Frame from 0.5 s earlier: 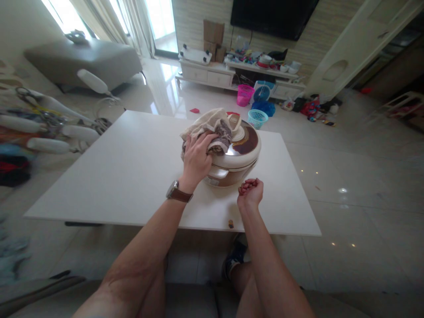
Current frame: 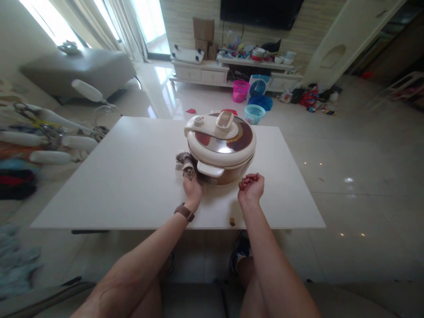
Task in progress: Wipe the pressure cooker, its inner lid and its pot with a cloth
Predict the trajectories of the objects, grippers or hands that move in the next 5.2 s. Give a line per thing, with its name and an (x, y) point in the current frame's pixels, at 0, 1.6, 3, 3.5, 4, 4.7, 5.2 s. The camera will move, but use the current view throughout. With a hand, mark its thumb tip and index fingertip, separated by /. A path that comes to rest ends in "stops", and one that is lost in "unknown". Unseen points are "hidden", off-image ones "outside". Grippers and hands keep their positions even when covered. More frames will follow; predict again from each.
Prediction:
tan pressure cooker body: (223, 173) (223, 173) (223, 173) (223, 173) (223, 173) (201, 180) (187, 189)
round pressure cooker lid: (221, 137) (221, 137) (221, 137) (221, 137) (221, 137) (213, 140) (197, 146)
beige patterned cloth: (188, 165) (216, 198) (239, 182) (222, 188) (307, 181) (274, 196) (268, 201)
left hand: (194, 169)/(194, 165) (204, 186)/(209, 184) (190, 179)/(194, 180) (177, 173)/(178, 171) (203, 176)/(206, 178) (200, 167)/(201, 176) (157, 160)/(160, 168)
right hand: (255, 174)/(251, 177) (241, 183)/(234, 192) (232, 183)/(240, 177) (224, 181)/(222, 175) (313, 180)/(310, 172) (283, 192)/(279, 188) unknown

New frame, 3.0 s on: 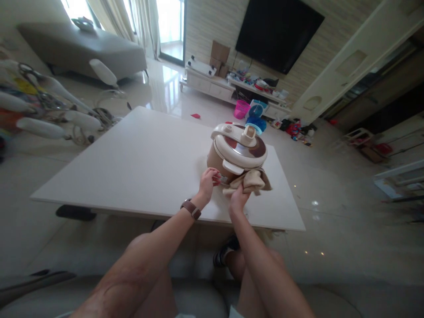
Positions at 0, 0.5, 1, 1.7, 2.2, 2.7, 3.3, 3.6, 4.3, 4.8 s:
tan pressure cooker body: (233, 171) (233, 171) (233, 171) (229, 173) (217, 178) (217, 175) (217, 169) stops
round pressure cooker lid: (240, 144) (240, 144) (240, 144) (235, 145) (224, 147) (223, 145) (223, 140) stops
beige patterned cloth: (250, 182) (233, 186) (301, 187) (272, 198) (268, 201) (264, 204) (264, 204) (266, 205) (269, 207) (267, 203)
left hand: (217, 172)/(218, 173) (206, 166)/(205, 164) (225, 172)/(227, 174) (223, 164)/(223, 172) (190, 152)/(191, 159) (197, 153)/(197, 161) (201, 158)/(204, 164) (215, 170)/(217, 177) (229, 182)/(229, 187) (228, 182)/(228, 188)
right hand: (243, 182)/(248, 179) (234, 180)/(232, 176) (303, 188)/(301, 182) (278, 197)/(275, 194) unknown

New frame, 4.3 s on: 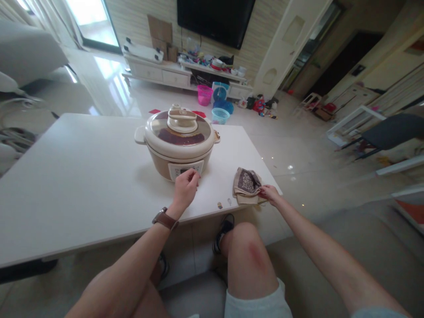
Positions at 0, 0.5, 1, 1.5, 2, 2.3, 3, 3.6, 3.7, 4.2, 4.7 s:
beige patterned cloth: (248, 185) (246, 182) (250, 180) (250, 181) (244, 178) (246, 182) (245, 183) (242, 182) (243, 182) (240, 187) (232, 194)
left hand: (199, 175)/(200, 180) (198, 175)/(200, 181) (199, 178)/(201, 183) (209, 185)/(210, 189) (207, 185)/(209, 189) (210, 187)/(211, 191) (214, 196)/(218, 192) (231, 197)/(232, 181) (237, 199)/(238, 175) (235, 185)/(239, 186) (224, 193)/(226, 191)
right hand: (258, 184)/(262, 186) (241, 190)/(241, 187) (266, 165)/(264, 166) (263, 167)/(262, 165) (249, 193)/(246, 186) (252, 210)/(246, 202) (257, 189)/(253, 185) (249, 181)/(249, 183) (248, 185)/(248, 187) (247, 186)/(247, 186) (235, 196)/(238, 197)

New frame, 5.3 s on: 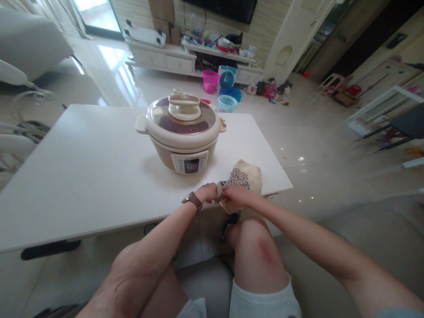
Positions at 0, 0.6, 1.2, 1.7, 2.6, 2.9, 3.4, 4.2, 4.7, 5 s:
beige patterned cloth: (241, 183) (241, 182) (239, 185) (243, 185) (219, 200) (215, 200) (220, 192) (225, 195) (251, 168) (275, 146)
left hand: (217, 202)/(216, 199) (221, 195)/(223, 193) (218, 190)/(217, 183) (223, 177)/(228, 178) (231, 178)/(224, 167) (226, 177)/(220, 169) (210, 190)/(207, 190) (200, 182)/(210, 191) (240, 143)/(239, 145) (250, 148)/(254, 151)
right hand: (228, 200)/(220, 202) (226, 195)/(220, 191) (246, 188)/(245, 189) (260, 181)/(259, 182) (231, 184)/(232, 187) (228, 179)/(228, 177) (242, 178)/(239, 177) (254, 182)/(246, 181) (284, 143)/(284, 145) (297, 149)/(296, 150)

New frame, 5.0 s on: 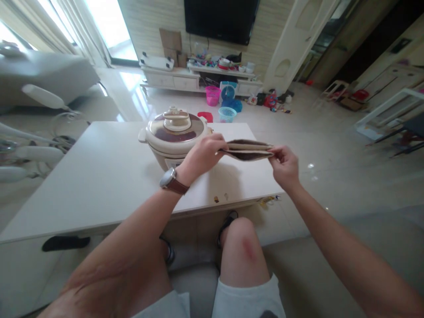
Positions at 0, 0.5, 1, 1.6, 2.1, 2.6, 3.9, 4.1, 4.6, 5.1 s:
beige patterned cloth: (246, 150) (230, 179) (225, 174) (221, 173) (205, 177) stops
left hand: (224, 152)/(228, 155) (220, 188)/(221, 187) (225, 188)/(227, 177) (207, 186)/(211, 181) (175, 162)/(176, 162) (162, 160)/(161, 160) (172, 165)/(166, 162) (173, 166)/(166, 162) (182, 168)/(163, 153) (185, 168)/(166, 155)
right hand: (267, 153)/(268, 153) (250, 187)/(248, 187) (230, 185)/(229, 177) (226, 188)/(223, 176) (215, 153)/(217, 152) (166, 120)/(179, 115) (164, 113)/(183, 114) (164, 114)/(183, 115) (165, 110)/(182, 113) (164, 110)/(180, 110)

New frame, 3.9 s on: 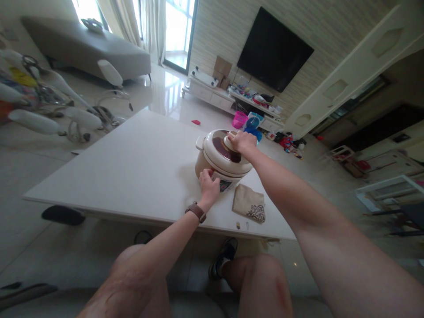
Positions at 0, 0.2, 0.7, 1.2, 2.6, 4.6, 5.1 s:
tan pressure cooker body: (219, 173) (219, 174) (219, 170) (219, 171) (218, 167) (224, 143) (224, 143)
round pressure cooker lid: (228, 152) (228, 153) (228, 149) (227, 150) (226, 146) hidden (245, 193)
left hand: (216, 179)/(213, 175) (216, 180)/(213, 175) (221, 184)/(211, 165) (224, 185)/(213, 168) (224, 181)/(211, 163) (218, 170)/(223, 174) (215, 167)/(221, 170)

